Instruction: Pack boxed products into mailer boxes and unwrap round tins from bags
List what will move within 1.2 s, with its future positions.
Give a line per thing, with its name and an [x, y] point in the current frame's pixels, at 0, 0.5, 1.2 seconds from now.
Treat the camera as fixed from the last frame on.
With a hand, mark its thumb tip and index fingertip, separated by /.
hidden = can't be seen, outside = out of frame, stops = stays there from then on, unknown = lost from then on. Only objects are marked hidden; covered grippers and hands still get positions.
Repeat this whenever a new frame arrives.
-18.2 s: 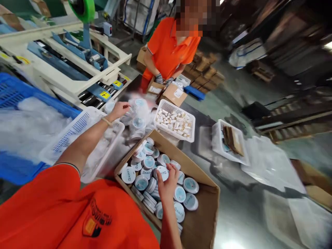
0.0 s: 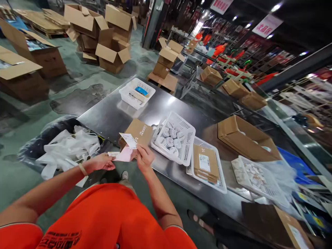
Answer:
strip of pink-white shipping labels: [124, 154] [127, 146] [139, 141]
right hand: [137, 148]/[133, 147] [124, 161]/[130, 151] [142, 145]/[140, 149]

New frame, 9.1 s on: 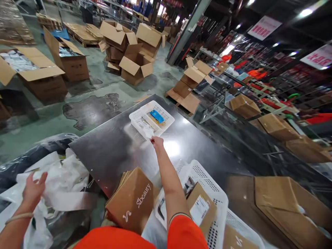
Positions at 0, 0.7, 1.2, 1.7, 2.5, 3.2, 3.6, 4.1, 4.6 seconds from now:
strip of pink-white shipping labels: [82, 215] [70, 217] outside outside [110, 242] [101, 232] [95, 226] outside [90, 248]
flat brown mailer box: [133, 201] [133, 201] [133, 201] [133, 201] [133, 201] [133, 201] [131, 199] [201, 222] [200, 244]
left hand: [48, 168]/[47, 167] [71, 195]/[66, 201] [76, 226]/[81, 199] outside/[104, 240] outside unknown
right hand: [150, 128]/[150, 131] [65, 240]/[77, 205] outside/[95, 237] outside [131, 225]/[127, 226] [128, 184]/[139, 172] [141, 205]/[142, 203] [208, 235]/[207, 227] outside/[100, 244]

